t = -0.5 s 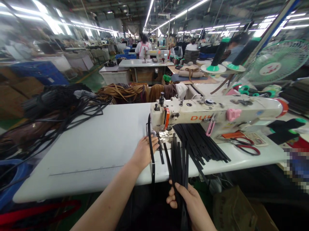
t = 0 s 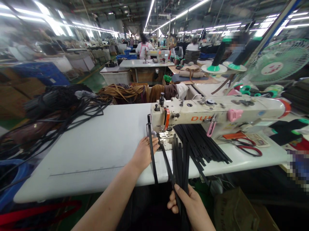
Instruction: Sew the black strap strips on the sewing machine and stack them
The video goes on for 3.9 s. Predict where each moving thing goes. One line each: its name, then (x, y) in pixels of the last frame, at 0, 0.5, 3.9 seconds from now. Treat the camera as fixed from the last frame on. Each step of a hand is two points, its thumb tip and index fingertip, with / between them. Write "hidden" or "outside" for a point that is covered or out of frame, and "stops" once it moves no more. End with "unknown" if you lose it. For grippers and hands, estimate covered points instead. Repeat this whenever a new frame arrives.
bunch of black strap strips: (181, 171) (180, 169) (182, 162)
right hand: (174, 181)/(173, 188) (173, 182)/(170, 183) (175, 173)/(170, 175)

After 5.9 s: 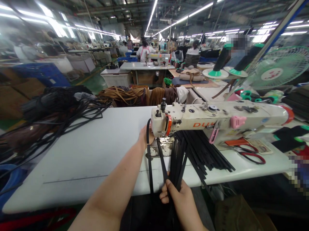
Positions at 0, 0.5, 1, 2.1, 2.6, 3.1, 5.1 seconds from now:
bunch of black strap strips: (177, 168) (177, 167) (178, 169) (183, 178) (181, 178) (182, 176) (179, 178)
long black strap: hidden hidden (148, 156) (154, 157) (154, 155) (155, 155) hidden
black strap strip: (162, 162) (162, 160) (163, 161) (161, 150) hidden hidden hidden
right hand: (164, 174)/(167, 173) (165, 174)/(168, 174) (166, 175)/(168, 175) (175, 187)/(174, 191) (174, 189)/(172, 189) (175, 189)/(171, 191) (172, 195)/(170, 196)

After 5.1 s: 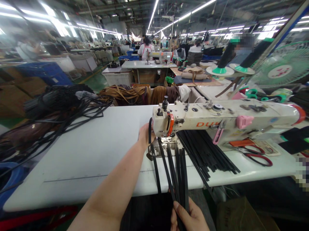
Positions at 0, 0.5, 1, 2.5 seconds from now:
right hand: (173, 197)/(171, 197) (173, 196)/(171, 195) (175, 195)/(170, 193) (178, 193)/(174, 194)

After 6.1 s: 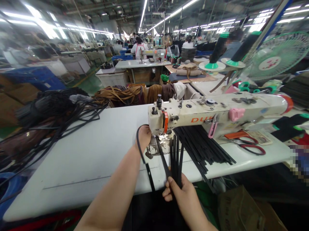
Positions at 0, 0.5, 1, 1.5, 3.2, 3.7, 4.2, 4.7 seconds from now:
bunch of black strap strips: (176, 166) (179, 170) (181, 174) (181, 174) (175, 168) (175, 167) (176, 168) (177, 175)
black strap strip: (163, 159) (162, 159) (161, 149) hidden hidden hidden hidden hidden
right hand: (166, 172)/(168, 169) (173, 176)/(171, 180) (177, 185)/(173, 189) (176, 187)/(173, 189) (167, 175)/(169, 173) (167, 174)/(168, 172) (168, 175)/(169, 172) (173, 186)/(170, 192)

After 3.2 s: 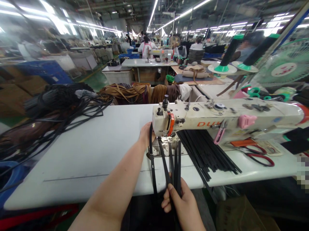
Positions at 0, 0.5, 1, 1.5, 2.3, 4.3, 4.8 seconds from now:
bunch of black strap strips: (176, 172) (176, 171) (177, 172) (178, 179) (181, 175) (175, 172) (174, 171)
right hand: (168, 179)/(170, 176) (168, 179)/(169, 175) (169, 179)/(169, 176) (174, 191)/(169, 197) (181, 190)/(174, 192) (167, 181)/(170, 179) (167, 181)/(169, 180)

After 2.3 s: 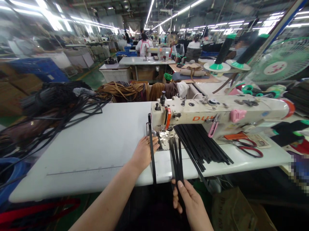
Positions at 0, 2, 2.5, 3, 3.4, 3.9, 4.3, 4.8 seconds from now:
bunch of black strap strips: (178, 167) (172, 164) (172, 163) (173, 164) (172, 166) (176, 172) (175, 172) (174, 171)
black strap strip: hidden (162, 156) (162, 154) (162, 156) (162, 160) (161, 150) (159, 142) hidden
right hand: (177, 179)/(171, 182) (165, 172)/(168, 171) (165, 171)/(167, 172) (166, 172)/(167, 171) (170, 176)/(166, 179) (173, 180)/(171, 187) (171, 182)/(169, 182) (170, 182)/(167, 184)

